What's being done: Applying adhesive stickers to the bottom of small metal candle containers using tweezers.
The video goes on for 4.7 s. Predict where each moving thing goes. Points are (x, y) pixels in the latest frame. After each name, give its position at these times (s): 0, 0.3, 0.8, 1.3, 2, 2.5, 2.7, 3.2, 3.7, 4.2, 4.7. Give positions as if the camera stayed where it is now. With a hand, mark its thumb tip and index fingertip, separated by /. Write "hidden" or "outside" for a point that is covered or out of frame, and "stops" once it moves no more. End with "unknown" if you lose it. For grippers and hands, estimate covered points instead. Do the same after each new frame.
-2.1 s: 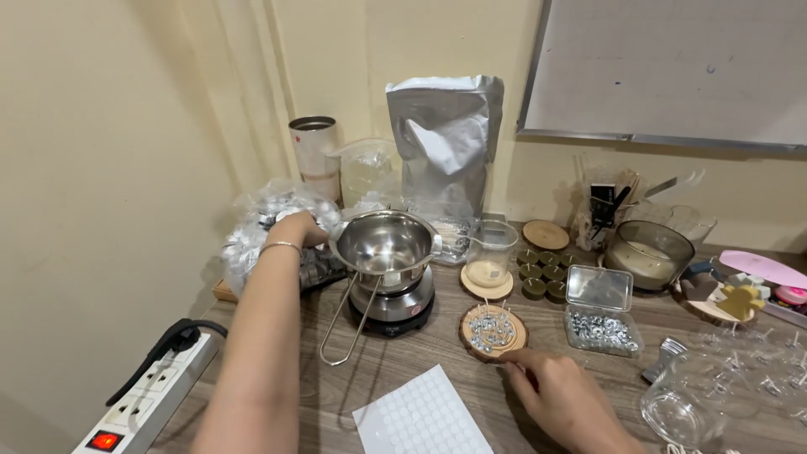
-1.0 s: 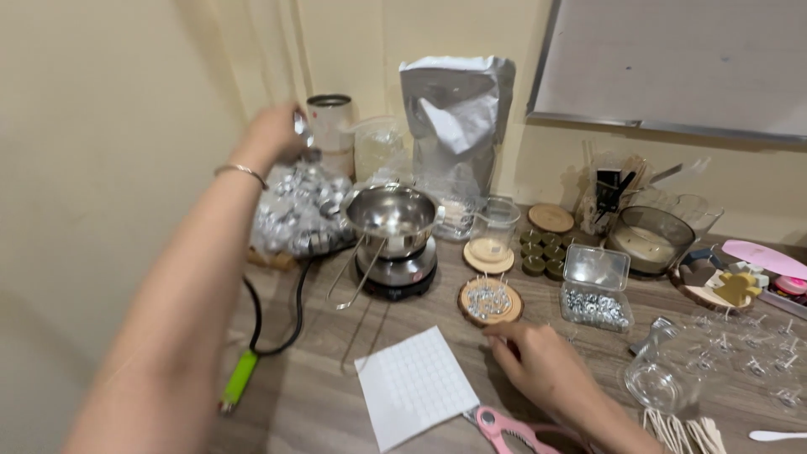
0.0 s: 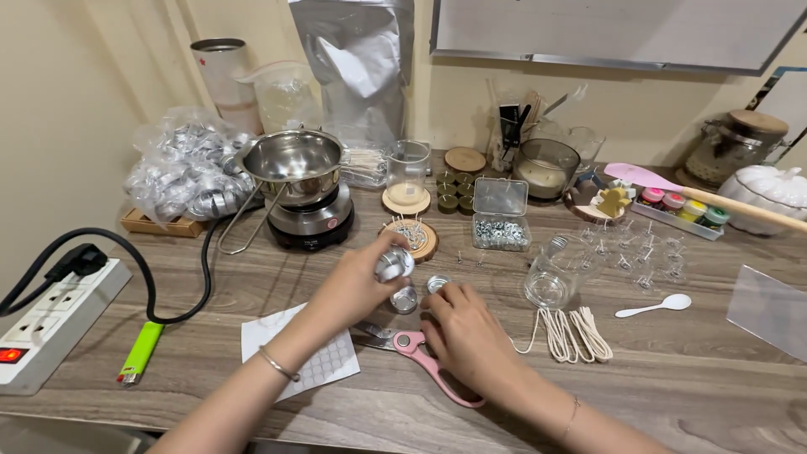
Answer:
small metal candle cup: hidden hidden hidden (318, 259) (340, 271) (322, 256) (322, 256) (313, 267) (308, 260) (328, 281) (328, 281)
small metal candle cup: hidden hidden hidden hidden hidden (322, 274) (341, 284) stops
small metal candle cup: hidden hidden (371, 281) (371, 281) (361, 291) (355, 298) (361, 295) (374, 299) stops
small metal candle cup: hidden hidden hidden hidden hidden (396, 274) (399, 276) (406, 279) (413, 279) stops
left hand: (408, 283)/(406, 244) (388, 262)/(381, 238) (351, 279)/(340, 251) (344, 276)/(330, 240) (332, 252)/(353, 266) (326, 292)/(325, 282) (319, 275)/(323, 264) (319, 279)/(314, 263) (299, 260)/(300, 249) (269, 318)/(265, 315) (229, 163)/(232, 158)
right hand: (426, 326)/(427, 307) (418, 317)/(416, 295) (378, 280)/(371, 254) (397, 262)/(398, 258) (354, 274)/(354, 246) (359, 317)/(360, 300) (368, 310)/(368, 291) (416, 293)/(414, 279) (447, 289)/(442, 275) (444, 300)/(441, 285) (442, 297)/(436, 277)

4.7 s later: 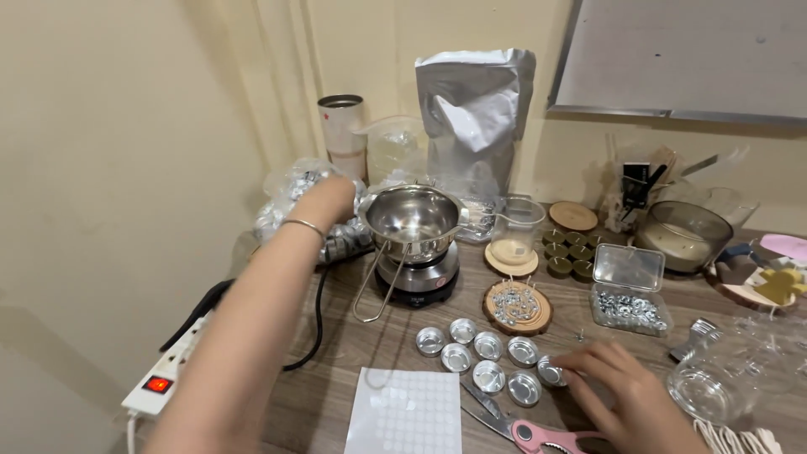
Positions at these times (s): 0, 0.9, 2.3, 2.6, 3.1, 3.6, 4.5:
small metal candle cup: hidden hidden (487, 410) (482, 412) (489, 400) (458, 379) (411, 348)
small metal candle cup: hidden hidden (479, 398) (468, 399) (478, 388) (532, 416) (554, 394)
left hand: (343, 205)/(346, 201) (339, 193)/(333, 181) (501, 440)/(494, 390) (501, 431)/(475, 390) (496, 414)/(484, 376) (548, 452)/(534, 412) (475, 384)/(466, 358)
right hand: (568, 382)/(560, 357) (572, 379)/(559, 355) (550, 415)/(546, 411) (591, 416)/(588, 402) (569, 431)/(581, 420) (551, 432)/(536, 406) (559, 430)/(570, 409)

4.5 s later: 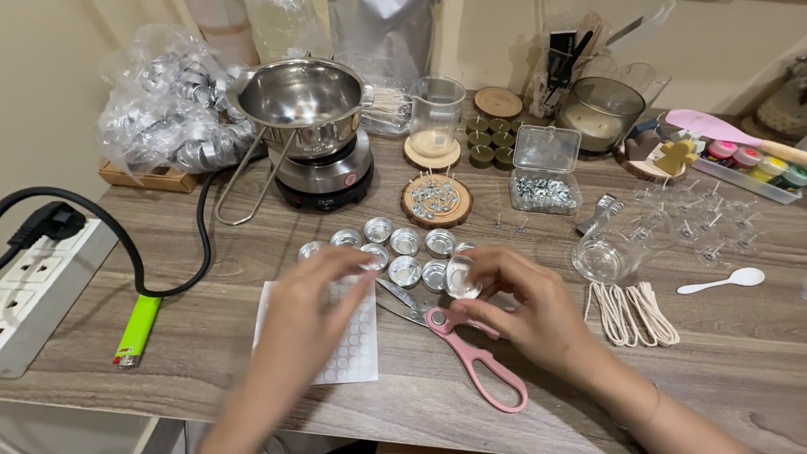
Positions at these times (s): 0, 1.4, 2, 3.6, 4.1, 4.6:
black tweezers: (580, 45) (580, 45) (580, 45) (580, 45) (580, 45) (563, 35)
small metal candle cup: (463, 277) (448, 302) (497, 243) (394, 324) stops
left hand: (373, 279)/(364, 254) (418, 285)/(449, 294) (399, 339)/(400, 316) (352, 314)/(350, 288) unknown
right hand: (460, 308)/(471, 287) (445, 334)/(451, 285) (485, 274)/(492, 223) (673, 227)/(677, 208) (633, 50)/(632, 46) (569, 17)/(575, 19)

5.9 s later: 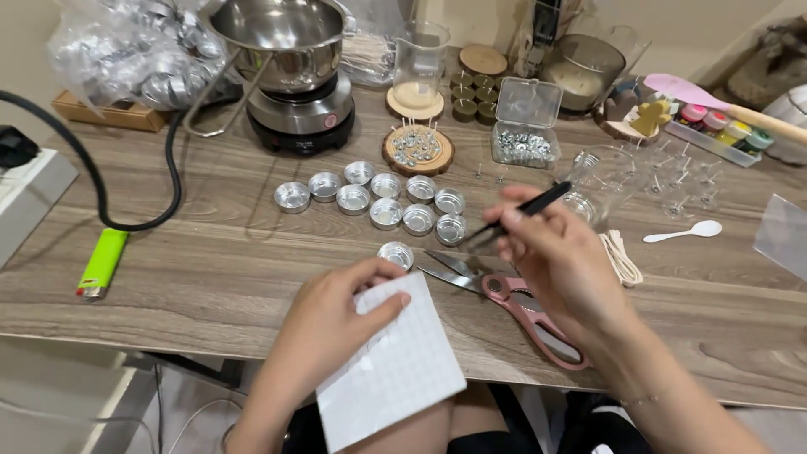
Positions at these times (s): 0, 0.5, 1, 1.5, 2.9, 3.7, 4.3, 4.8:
white adhesive sticker sheet: (382, 359) (394, 359) (395, 353) (385, 353) hidden hidden hidden (424, 316)
pink-handled scissors: (508, 295) (507, 305) (534, 326) outside (773, 265) stops
black tweezers: (520, 213) (550, 295) (557, 337) outside outside outside outside outside
small clear glass cup: outside outside outside hidden outside (591, 37) (502, 31) (490, 37)
left hand: (403, 295)/(397, 270) (406, 313)/(408, 287) (398, 315)/(401, 288) (389, 316)/(391, 292) unknown
right hand: (520, 214)/(505, 204) (534, 317)/(533, 277) (538, 344)/(541, 305) outside outside (572, 51)/(602, 28) (487, 32)/(504, 15) (750, 14)/(663, 60)

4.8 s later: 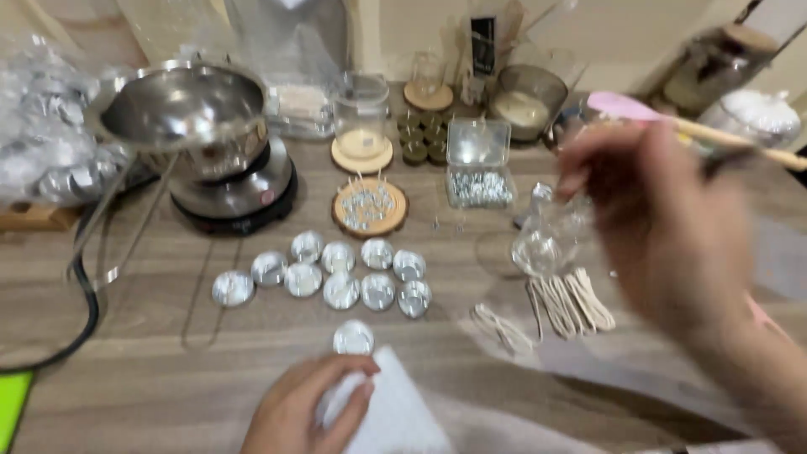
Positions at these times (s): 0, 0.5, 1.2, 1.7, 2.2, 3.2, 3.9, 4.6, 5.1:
white adhesive sticker sheet: (378, 422) (408, 448) (405, 415) (397, 417) (374, 436) (242, 413) (242, 413) (242, 413) (269, 443)
black tweezers: (719, 164) (475, 317) (455, 350) (448, 362) (491, 339) (428, 387) (427, 360) (450, 318) (456, 329)
small metal candle cup: (414, 298) (414, 298) (414, 298) (414, 298) (414, 298) (414, 298) (414, 298) (406, 295) (412, 316)
small metal candle cup: (353, 338) (353, 338) (353, 338) (353, 338) (353, 338) (366, 352) (367, 352) (356, 349) (337, 321)
left hand: (366, 390)/(365, 366) (409, 394)/(400, 373) (418, 391)/(393, 354) (417, 394)/(390, 360) (391, 421)/(383, 388) (368, 384)/(358, 327) (370, 385)/(358, 331) (366, 375)/(350, 322) (327, 423)/(308, 390)
right hand: (663, 119)/(584, 156) (444, 333)/(431, 320) (424, 360)/(417, 334) (417, 363)/(411, 341) (452, 339)/(444, 317) (394, 393)/(380, 366) (395, 373)/(385, 353) (422, 333)/(417, 305) (426, 347)/(419, 319)

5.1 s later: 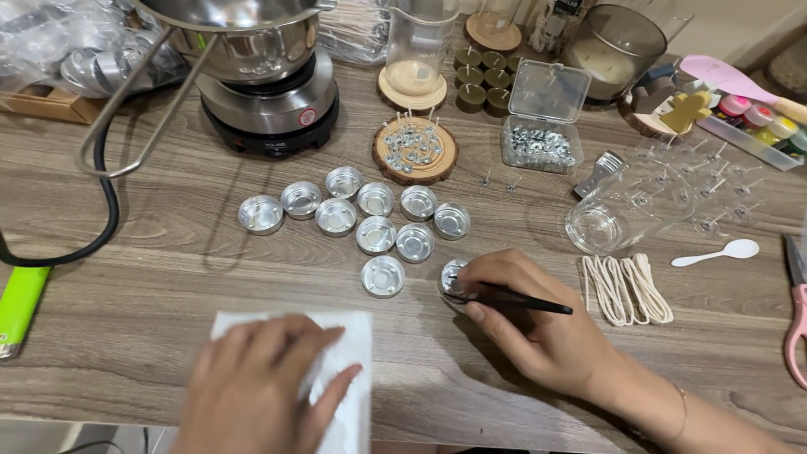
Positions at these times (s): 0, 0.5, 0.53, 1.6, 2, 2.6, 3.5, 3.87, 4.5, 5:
white adhesive sticker sheet: (290, 388) (385, 363) (385, 364) (387, 356) (381, 364) (381, 364) (381, 364) (381, 364) (391, 361) (392, 360)
black tweezers: (508, 299) (505, 315) (506, 318) (564, 284) (559, 278) (528, 297) (545, 264) (589, 247) (509, 310) (507, 345)
small metal candle cup: (451, 221) (451, 221) (451, 221) (451, 221) (451, 221) (451, 221) (451, 221) (451, 228) (464, 268) (464, 268)
small metal candle cup: (455, 279) (461, 274) (461, 274) (461, 274) (461, 274) (461, 276) (459, 277) (488, 235) stops
left hand: (350, 376)/(332, 341) (442, 349)/(419, 309) (441, 349)/(419, 308) (438, 335)/(422, 292) (458, 322)/(449, 242) (458, 313)/(450, 254) (460, 308)/(455, 256) (470, 255)/(458, 197) (444, 360)/(428, 288) (442, 363)/(429, 295)
right hand: (470, 314)/(466, 283) (474, 333)/(469, 306) (474, 334)/(470, 307) (520, 286)/(522, 265) (522, 285)/(524, 260) (494, 304)/(493, 284) (503, 280)/(500, 256) (544, 261)/(549, 233) (478, 330)/(477, 301) (470, 354)/(467, 331)

